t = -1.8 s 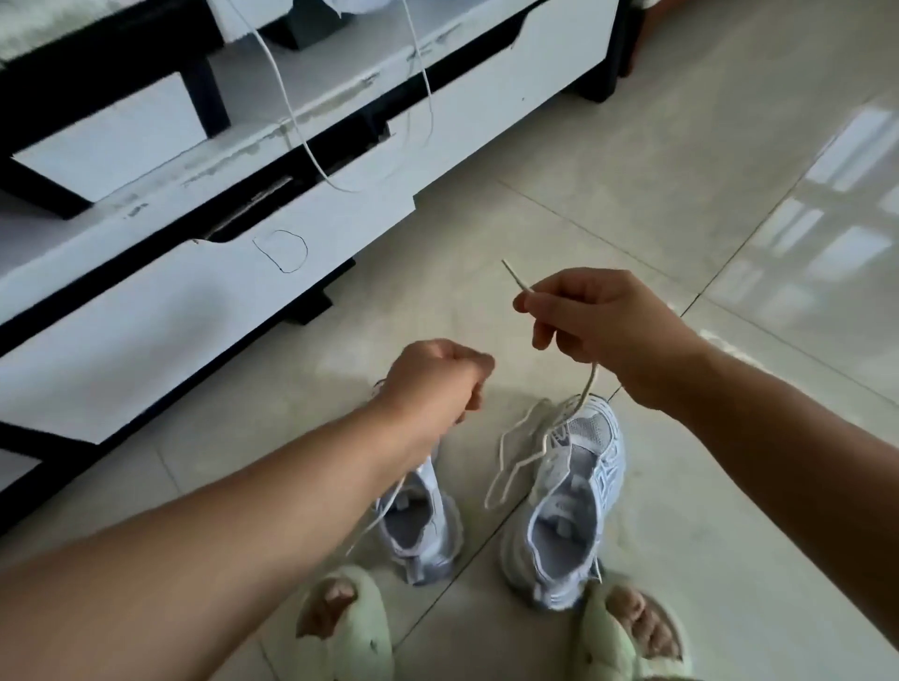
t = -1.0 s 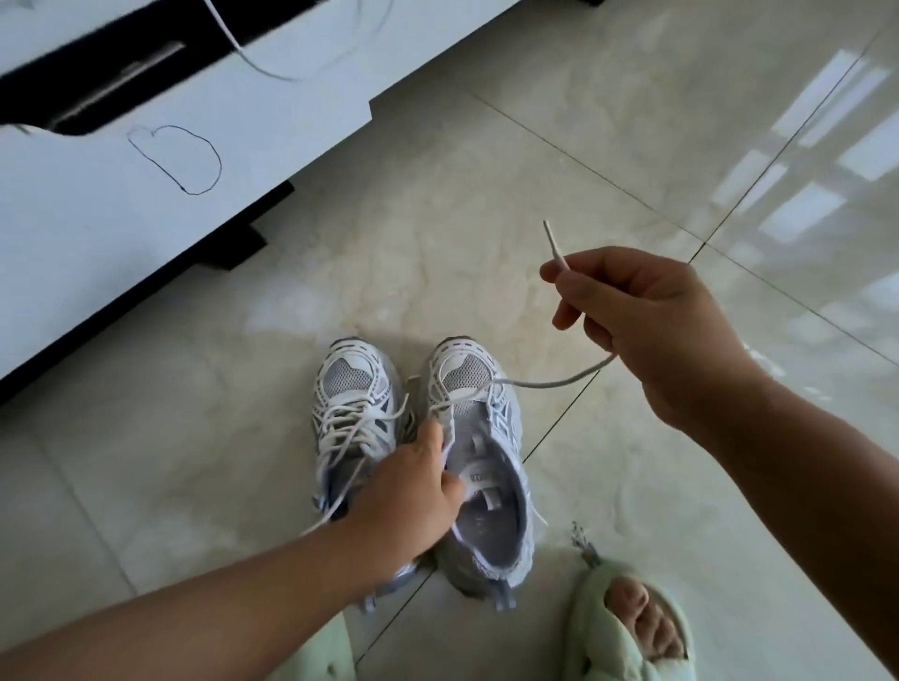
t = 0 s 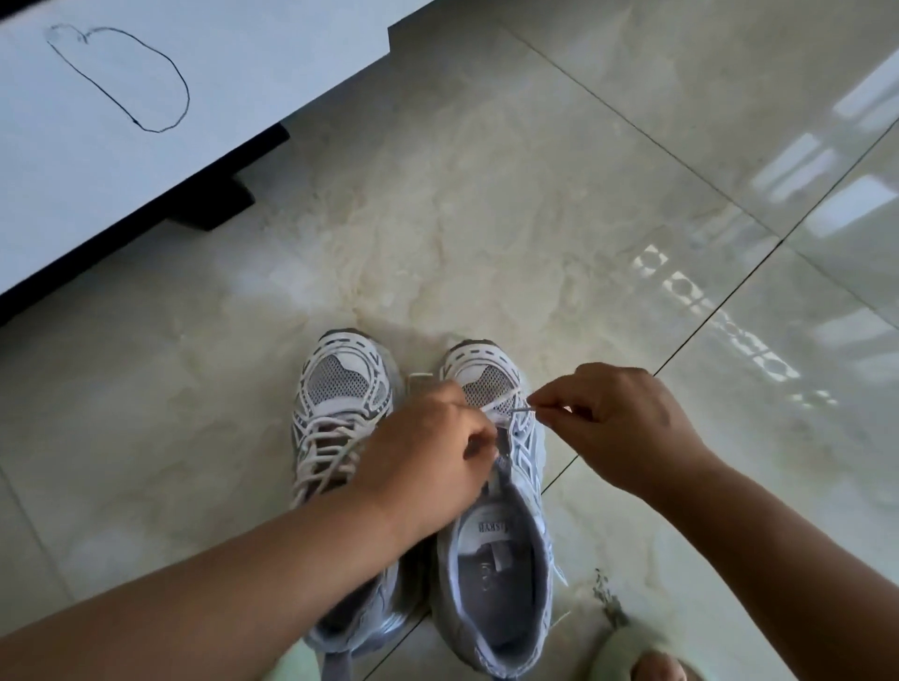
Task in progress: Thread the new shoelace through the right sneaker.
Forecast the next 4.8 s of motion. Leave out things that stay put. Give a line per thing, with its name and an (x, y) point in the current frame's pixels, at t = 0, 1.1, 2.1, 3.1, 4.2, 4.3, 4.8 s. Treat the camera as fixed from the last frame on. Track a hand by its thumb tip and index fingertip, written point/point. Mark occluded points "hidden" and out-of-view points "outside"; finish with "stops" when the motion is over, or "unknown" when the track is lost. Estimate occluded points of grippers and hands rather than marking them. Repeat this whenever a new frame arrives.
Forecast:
white shoelace: (511, 407) (506, 408) (447, 418) (452, 411) (496, 425) (480, 428) (467, 437)
left hand: (508, 433)/(509, 421) (520, 436)/(514, 424) (337, 398)/(340, 411) (343, 395)/(343, 393) (473, 416)/(459, 418) (430, 412)/(419, 429) (325, 399)/(308, 405)
right hand: (532, 404)/(519, 398) (519, 433)/(522, 437) (512, 447)/(501, 417) (526, 445)/(524, 412) (526, 437)/(521, 401) (527, 438)/(523, 399) (525, 439)/(548, 387)

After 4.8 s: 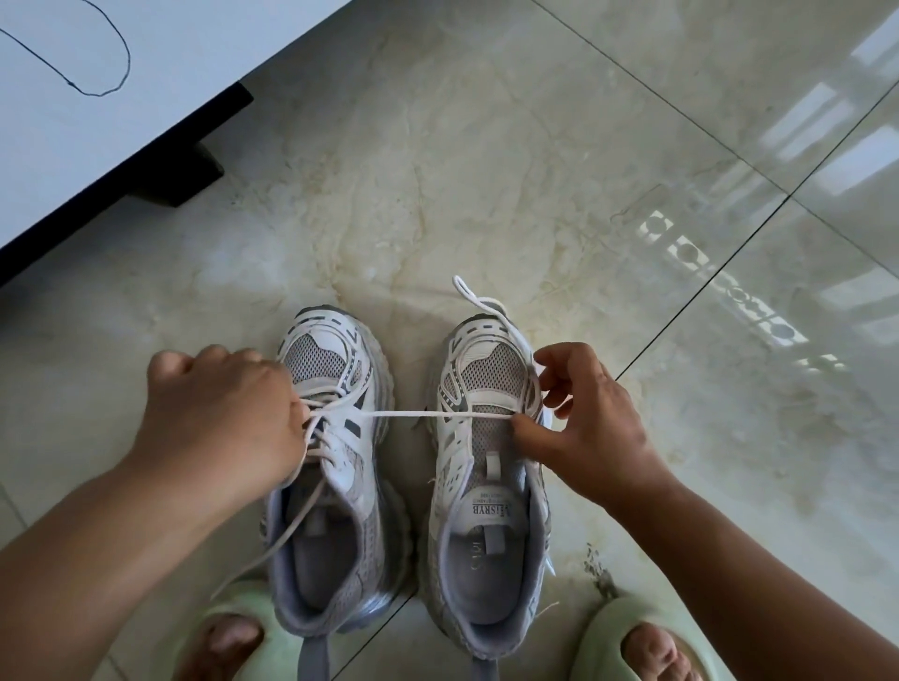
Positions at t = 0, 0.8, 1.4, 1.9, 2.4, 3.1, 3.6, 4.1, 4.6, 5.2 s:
white shoelace: (449, 414) (495, 408) (464, 351) (445, 391) (442, 388) (422, 322) (443, 446) (450, 442) (450, 435) (449, 430)
left hand: (297, 380)/(281, 387) (497, 364)/(489, 362) (444, 350)/(452, 343) (459, 338)/(459, 333) (441, 358)/(445, 348) (401, 350)/(420, 331) (447, 408)/(444, 408) (455, 412)/(455, 407) (450, 414)/(454, 402) (463, 400)/(452, 397)
right hand: (508, 415)/(532, 360) (510, 413)/(524, 375) (488, 357)/(495, 379) (441, 347)/(439, 310) (444, 357)/(439, 325) (423, 435)/(433, 443) (473, 421)/(488, 430) (459, 424)/(468, 427) (456, 424)/(466, 415) (463, 420)/(467, 413)

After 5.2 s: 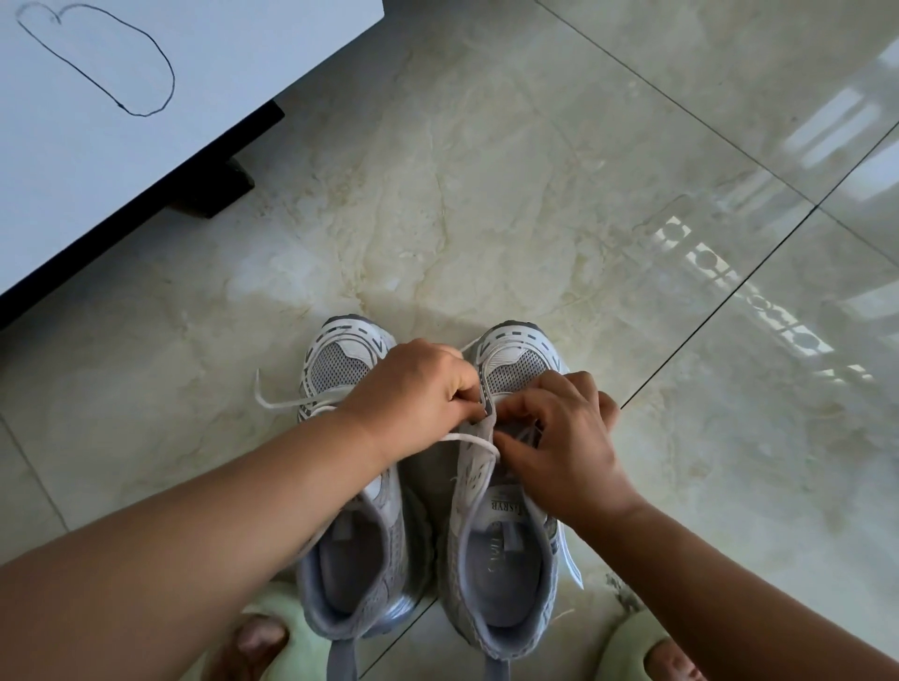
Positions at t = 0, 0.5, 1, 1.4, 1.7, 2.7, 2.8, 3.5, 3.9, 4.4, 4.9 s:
white shoelace: (472, 438) (486, 419) (485, 417) (471, 428) (476, 432) (521, 445) (519, 445) (526, 441) (526, 440) (522, 433) (530, 446)
white and gray sneaker: (504, 486) (507, 488) (508, 490) (505, 498) (510, 501) (544, 506) (539, 506) (537, 499) (539, 499) (531, 499) (539, 492)
left hand: (486, 409)/(475, 405) (504, 427)/(490, 390) (479, 363)/(476, 352) (473, 349)/(501, 347) (460, 426)/(522, 381) (484, 435)/(527, 370) (481, 431)/(530, 366) (481, 428)/(520, 378) (523, 420)/(518, 382) (523, 449)/(520, 376) (519, 454)/(514, 373)
right hand: (486, 429)/(490, 422) (497, 426)/(510, 430) (507, 430)/(523, 438) (494, 438)/(509, 446) (501, 441)/(525, 448) (604, 458)/(619, 462) (565, 442)/(564, 434) (565, 451)/(576, 445) (543, 447)/(559, 460) (535, 444)/(534, 425) (588, 491)/(613, 504)

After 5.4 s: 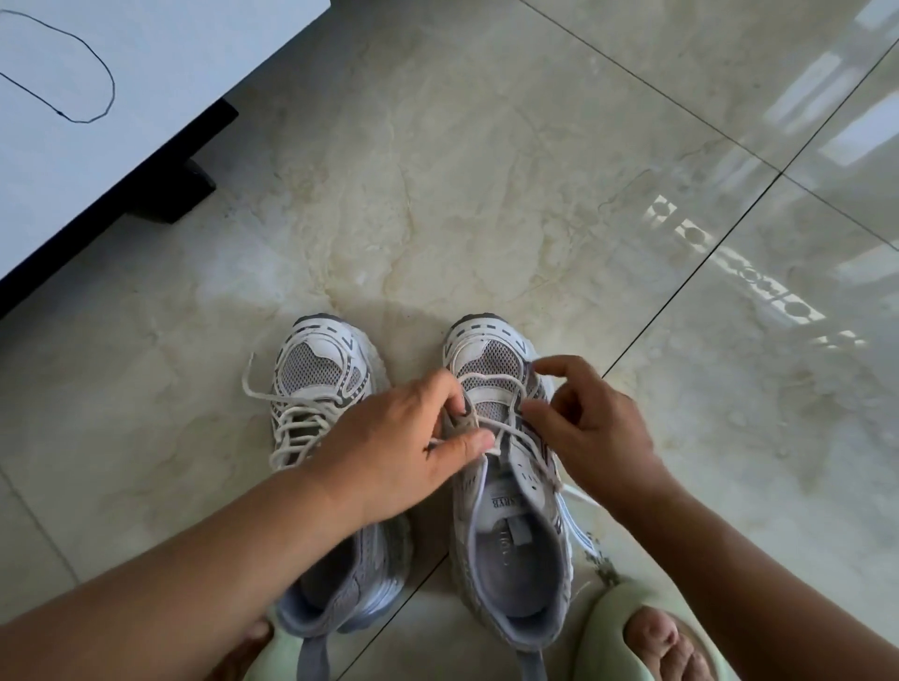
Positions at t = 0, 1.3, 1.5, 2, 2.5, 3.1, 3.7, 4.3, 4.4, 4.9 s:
white shoelace: (499, 425) (453, 421) (435, 432) (440, 419) (501, 382) (498, 348) (471, 345) (464, 347) (463, 347) (469, 338)
white and gray sneaker: (506, 477) (474, 479) (476, 481) (478, 482) (478, 482) (489, 485) (483, 483) (484, 482) (484, 482) (468, 476)
left hand: (498, 437)/(466, 414) (440, 423)/(418, 432) (388, 452)/(374, 464) (384, 415)/(363, 423) (467, 385)/(474, 369) (482, 431)/(464, 431) (490, 424)/(490, 405) (493, 421)/(494, 412) (496, 420)/(494, 418) (467, 420)/(463, 418)
right hand: (525, 397)/(526, 373) (465, 442)/(467, 350) (472, 433)/(467, 351) (497, 427)/(512, 444) (543, 387)/(533, 384) (536, 407)/(530, 407) (527, 403)/(518, 415) (496, 421)/(492, 430) (494, 425)/(486, 424) (449, 471)/(486, 429)

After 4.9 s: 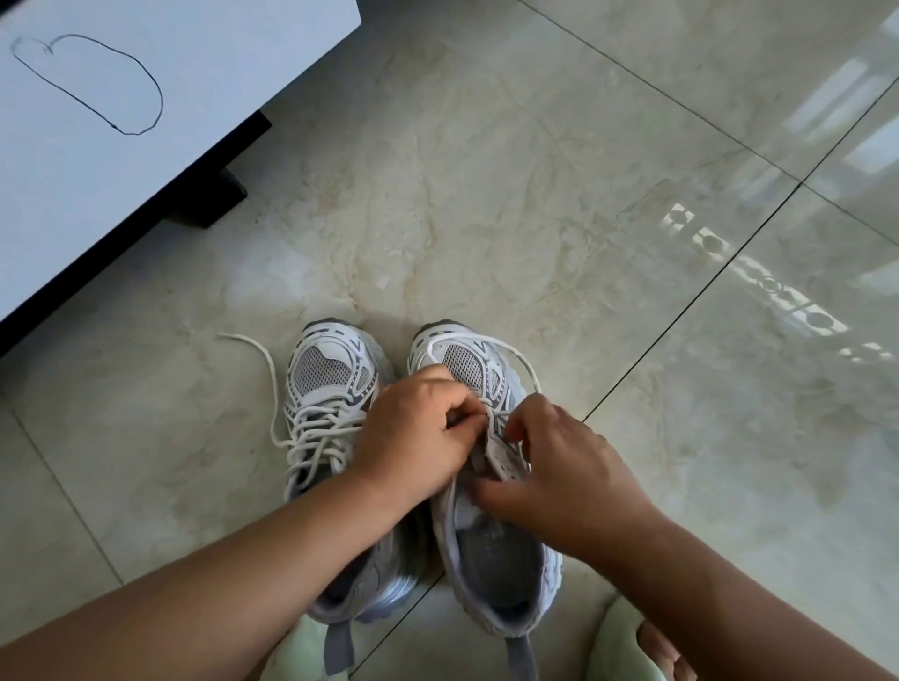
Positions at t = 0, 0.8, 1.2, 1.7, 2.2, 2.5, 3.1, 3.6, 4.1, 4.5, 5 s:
white shoelace: (489, 341) (493, 404) (490, 406) (470, 410) (494, 406) (477, 405) (462, 401) (453, 354) (427, 374) (459, 360) (480, 372)
white and gray sneaker: (486, 475) (495, 476) (495, 476) (496, 470) (499, 468) (501, 462) (493, 462) stops
left hand: (486, 420)/(483, 419) (493, 429)/(476, 407) (480, 425)/(467, 427) (457, 421)/(435, 406) (471, 412)/(456, 415) (445, 406)/(423, 416) (441, 398)/(428, 390) (358, 363)/(364, 354) (433, 370)/(435, 368) (415, 396)/(441, 389) (452, 451)/(463, 438)
right hand: (469, 469)/(505, 429) (501, 423)/(530, 420) (514, 435)/(541, 451) (524, 428)/(544, 446) (529, 421)/(549, 442) (540, 414)/(558, 436) (490, 420)/(488, 417) (556, 348)/(563, 351) (438, 366)/(400, 292) (518, 331)/(520, 347) (532, 326)/(530, 322)

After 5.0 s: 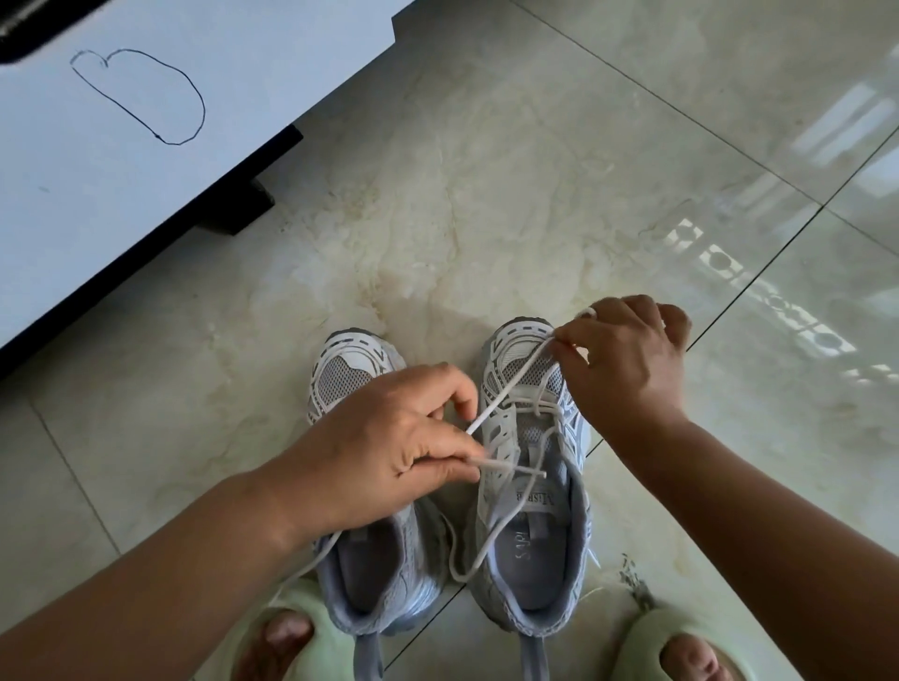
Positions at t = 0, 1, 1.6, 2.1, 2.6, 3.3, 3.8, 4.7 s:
white shoelace: (508, 386) (516, 391) (515, 404) (509, 416) (504, 414) (502, 418) (503, 419) (493, 395)
white and gray sneaker: (531, 470) (530, 472) (528, 470) (523, 464) (520, 465) (521, 468) (522, 467) (513, 455)
left hand: (485, 465)/(494, 452) (482, 417)/(486, 420) (497, 433)/(494, 409) (491, 418)/(481, 410) (487, 405)/(469, 421) (487, 413)/(467, 431) (487, 412)/(470, 431) (484, 411)/(470, 408)
right hand: (559, 342)/(556, 338) (507, 413)/(503, 405) (523, 425)/(525, 433) (606, 437)/(603, 428) (544, 428)/(545, 425) (524, 430)/(526, 416) (533, 429)/(532, 432) (518, 411)/(525, 391)

